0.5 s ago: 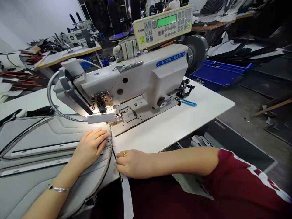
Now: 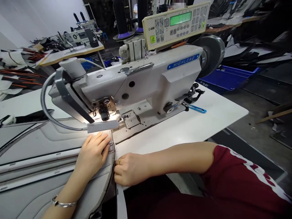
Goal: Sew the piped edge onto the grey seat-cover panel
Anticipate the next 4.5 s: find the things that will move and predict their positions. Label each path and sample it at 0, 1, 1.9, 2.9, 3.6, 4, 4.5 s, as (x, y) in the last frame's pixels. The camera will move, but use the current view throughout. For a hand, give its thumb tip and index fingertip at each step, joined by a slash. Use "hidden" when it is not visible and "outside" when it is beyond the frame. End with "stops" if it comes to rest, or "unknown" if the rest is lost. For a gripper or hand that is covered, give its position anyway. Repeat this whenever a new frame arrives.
grey seat-cover panel: (50, 164) (58, 154) (56, 154) (62, 147) (42, 152) (10, 157) (20, 163)
long white edging strip: (121, 200) (118, 183) (118, 188) (116, 178) (117, 177) (115, 190) (115, 190)
left hand: (107, 145)/(111, 139) (108, 142)/(110, 136) (111, 149)/(112, 138) (109, 147)/(112, 136) (108, 142)/(111, 132) (71, 149)/(89, 148) (80, 160)/(94, 151)
right hand: (118, 173)/(124, 176) (115, 161)/(119, 163) (115, 163)/(119, 166) (115, 159)/(116, 159) (117, 155)/(112, 151) (78, 190)/(87, 167) (94, 203)/(99, 203)

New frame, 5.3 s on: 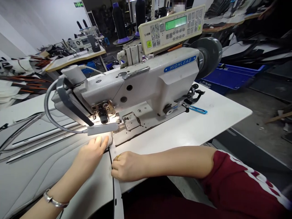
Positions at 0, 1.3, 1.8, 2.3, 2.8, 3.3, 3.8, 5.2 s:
grey seat-cover panel: (46, 155) (23, 151) (21, 149) (29, 162) (29, 163) (53, 150) (59, 152) outside
long white edging strip: (117, 192) (116, 192) (116, 192) (118, 194) (117, 193) (118, 183) (118, 180) hidden
left hand: (93, 148)/(106, 139) (78, 142)/(96, 137) unknown
right hand: (117, 167)/(121, 172) (92, 169)/(89, 157) (88, 162)/(93, 155) (114, 161)/(114, 163) (115, 162)/(117, 166) (115, 160)/(116, 164) (113, 159)/(113, 160) outside/(99, 212)

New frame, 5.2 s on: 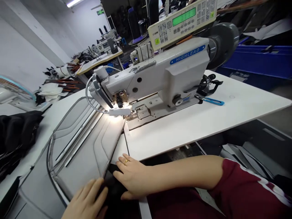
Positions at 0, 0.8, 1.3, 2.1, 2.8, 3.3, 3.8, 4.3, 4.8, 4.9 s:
grey seat-cover panel: (71, 161) (47, 203) (76, 169) (82, 158) (90, 149) (91, 146) (91, 140) (92, 140) (91, 136) (92, 135)
long white edging strip: (144, 207) (144, 207) outside (144, 199) (140, 179) (138, 168) (139, 159) (141, 159) (137, 148) (137, 145)
left hand: (103, 198)/(109, 188) outside (130, 218)/outside (124, 132)/(126, 128) (124, 129)/(126, 127) (123, 126)/(126, 124) (122, 123)/(125, 125) (124, 129)/(126, 127) (125, 125)/(126, 123) (125, 124)/(125, 123)

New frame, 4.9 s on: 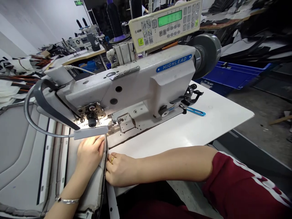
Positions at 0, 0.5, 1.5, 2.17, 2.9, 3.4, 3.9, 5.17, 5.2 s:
grey seat-cover panel: (48, 167) (48, 167) (49, 173) (47, 171) (51, 155) (55, 146) (59, 137) (50, 161) (51, 161)
left hand: (102, 141)/(104, 139) (101, 143)/(101, 145) (102, 143)/(102, 145) (101, 158)/(103, 151) (102, 142)/(102, 139) unknown
right hand: (109, 170)/(112, 172) (108, 172)/(111, 173) (110, 177)/(116, 180) (114, 178)/(114, 173) (112, 155)/(111, 154) unknown

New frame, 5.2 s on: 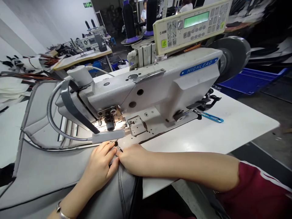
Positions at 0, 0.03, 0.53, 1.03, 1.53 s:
grey seat-cover panel: (64, 164) (64, 164) (65, 160) (68, 154) (67, 152)
left hand: (116, 156)/(118, 150) (116, 155)/(118, 149) (115, 151)/(117, 147) (113, 144)/(116, 143) (111, 140)/(114, 138)

